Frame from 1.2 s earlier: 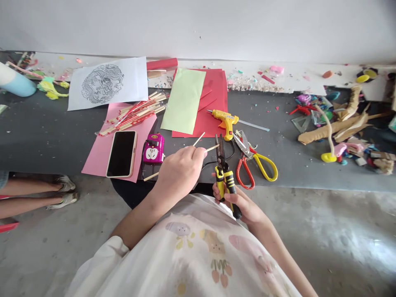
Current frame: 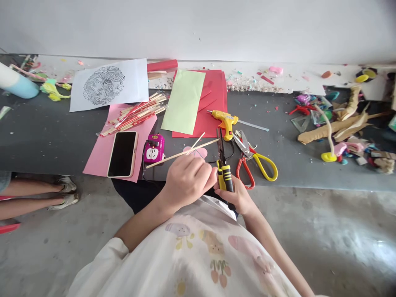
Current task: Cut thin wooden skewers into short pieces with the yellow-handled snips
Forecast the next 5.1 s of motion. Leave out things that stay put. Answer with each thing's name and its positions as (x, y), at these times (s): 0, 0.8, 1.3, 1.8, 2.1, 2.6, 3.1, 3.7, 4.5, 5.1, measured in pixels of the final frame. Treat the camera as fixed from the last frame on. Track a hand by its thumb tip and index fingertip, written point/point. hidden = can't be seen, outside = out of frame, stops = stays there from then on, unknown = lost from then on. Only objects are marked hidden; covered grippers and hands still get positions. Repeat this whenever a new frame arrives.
yellow and black snips: (223, 167) (226, 146) (220, 147) (215, 148) (213, 147) (209, 148) (207, 148) (206, 149) (205, 148) (208, 146)
long thin wooden skewer: (183, 153) (190, 123) (182, 126) (179, 125) (177, 124) (173, 125) (171, 126) (171, 127) (169, 128) (169, 122)
left hand: (213, 171)/(206, 175) (232, 199)/(220, 155) (230, 195)/(217, 157) (227, 190)/(217, 163) (226, 188)/(216, 165) unknown
right hand: (217, 191)/(218, 184) (214, 173)/(215, 171) (209, 175)/(211, 174) (206, 173)/(208, 174) (206, 172)/(207, 173) (203, 171)/(205, 172) (202, 172)/(203, 172) stops

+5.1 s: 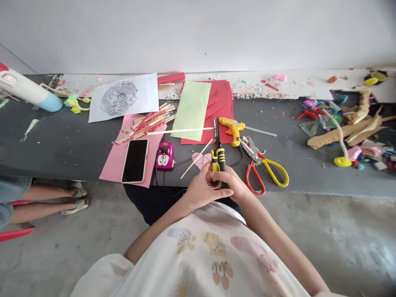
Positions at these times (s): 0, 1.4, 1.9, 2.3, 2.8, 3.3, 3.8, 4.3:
yellow and black snips: (218, 152) (227, 150) (224, 152) (219, 155) (217, 161) (219, 164) stops
long thin wooden skewer: (181, 130) (196, 122) (191, 125) (185, 130) (181, 139) (185, 140) stops
right hand: (211, 175)/(212, 176) (213, 169)/(215, 168) (211, 172)/(213, 172) (206, 176)/(208, 175) (206, 185)/(208, 179) (210, 190)/(209, 184) stops

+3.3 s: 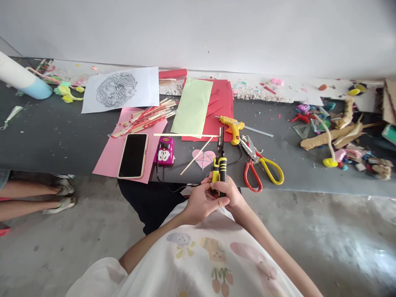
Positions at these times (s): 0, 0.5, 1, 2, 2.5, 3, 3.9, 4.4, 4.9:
yellow and black snips: (220, 161) (218, 162) (218, 163) (216, 163) (216, 162) (219, 160) (232, 153) (218, 158) (218, 158)
long thin wooden skewer: (187, 135) (186, 136) (187, 138) (187, 137) (187, 137) (187, 134) (199, 122) (180, 135) (179, 134)
left hand: (230, 201)/(223, 195) (228, 198)/(222, 196) (228, 199)/(222, 196) (227, 197)/(219, 195) (227, 197)/(219, 196) (227, 195)/(221, 192) (215, 179)/(210, 177) (229, 175)/(222, 169) (229, 178)/(219, 170)
right hand: (211, 186)/(210, 180) (211, 187)/(210, 181) (210, 187)/(209, 182) (209, 187)/(208, 183) (209, 186)/(207, 181) (208, 180)/(208, 177) (217, 181)/(217, 174) (206, 190)/(201, 177) (210, 190)/(205, 183)

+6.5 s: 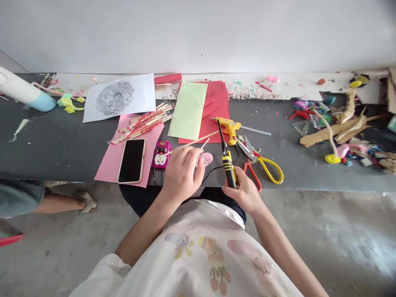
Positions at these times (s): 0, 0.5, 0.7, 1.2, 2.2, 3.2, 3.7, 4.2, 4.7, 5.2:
yellow and black snips: (226, 156) (223, 166) (225, 168) (230, 161) (229, 166) (217, 151) (216, 154) (215, 158) (222, 156) (233, 162)
long thin wooden skewer: (187, 144) (182, 158) (182, 160) (179, 157) (181, 157) (212, 168) (214, 166) (214, 171) (216, 169) (213, 168)
left hand: (203, 161)/(204, 153) (192, 153)/(189, 158) (194, 153)/(191, 161) (192, 149)/(188, 158) (191, 153)/(195, 153) (225, 171)/(212, 179) (226, 170)/(214, 177) (225, 174)/(212, 180) (227, 173)/(212, 181) (224, 167)/(222, 174)
right hand: (223, 187)/(227, 177) (231, 199)/(233, 189) (234, 199)/(230, 190) (234, 189)/(229, 180) (229, 191)/(229, 176) (212, 181)/(220, 165) (227, 170)/(222, 167) (229, 171)/(224, 167) (231, 170)/(229, 166) (239, 174)/(227, 171)

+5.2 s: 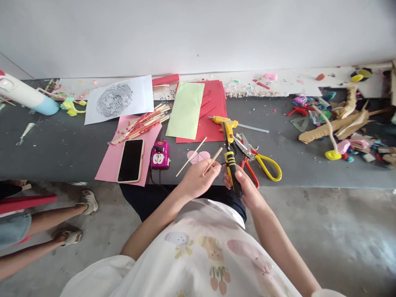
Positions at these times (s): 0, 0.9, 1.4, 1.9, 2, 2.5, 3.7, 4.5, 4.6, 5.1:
yellow and black snips: (230, 159) (222, 174) stops
long thin wooden skewer: (209, 166) (180, 158) (182, 159) stops
left hand: (219, 165)/(218, 171) (192, 151)/(195, 154) (194, 155)/(196, 157) (194, 156)/(196, 158) (194, 155)/(195, 157) (194, 156)/(195, 157) (194, 156)/(196, 157) (197, 156)/(200, 161) stops
right hand: (235, 171)/(224, 169) (226, 200)/(218, 177) (219, 197)/(218, 175) stops

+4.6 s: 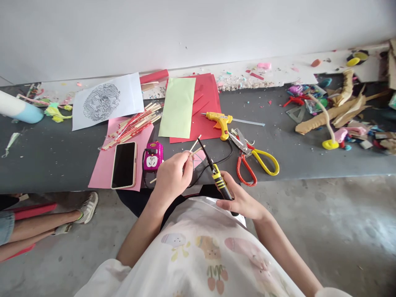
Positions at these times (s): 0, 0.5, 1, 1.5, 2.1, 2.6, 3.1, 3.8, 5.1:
yellow and black snips: (217, 174) (217, 173) (218, 173) (214, 175) (215, 175) (219, 160) (213, 158) (211, 157) (211, 162)
long thin wooden skewer: (177, 164) (176, 164) (176, 164) (177, 164) (179, 163) (182, 145) (172, 146) (169, 143) (170, 146)
left hand: (190, 158)/(194, 162) (190, 158)/(191, 162) (190, 158)/(191, 161) (193, 157)/(192, 163) (194, 158)/(194, 161) (203, 163)/(199, 165) (226, 173)/(219, 164) (230, 183)/(220, 171) (230, 185)/(218, 173)
right hand: (216, 200)/(213, 176) (218, 199)/(215, 176) (219, 197)/(215, 175) (217, 198)/(215, 179) (216, 195)/(216, 174) (217, 182)/(215, 171) (211, 186)/(206, 173) (211, 188)/(208, 181) (206, 190)/(204, 180)

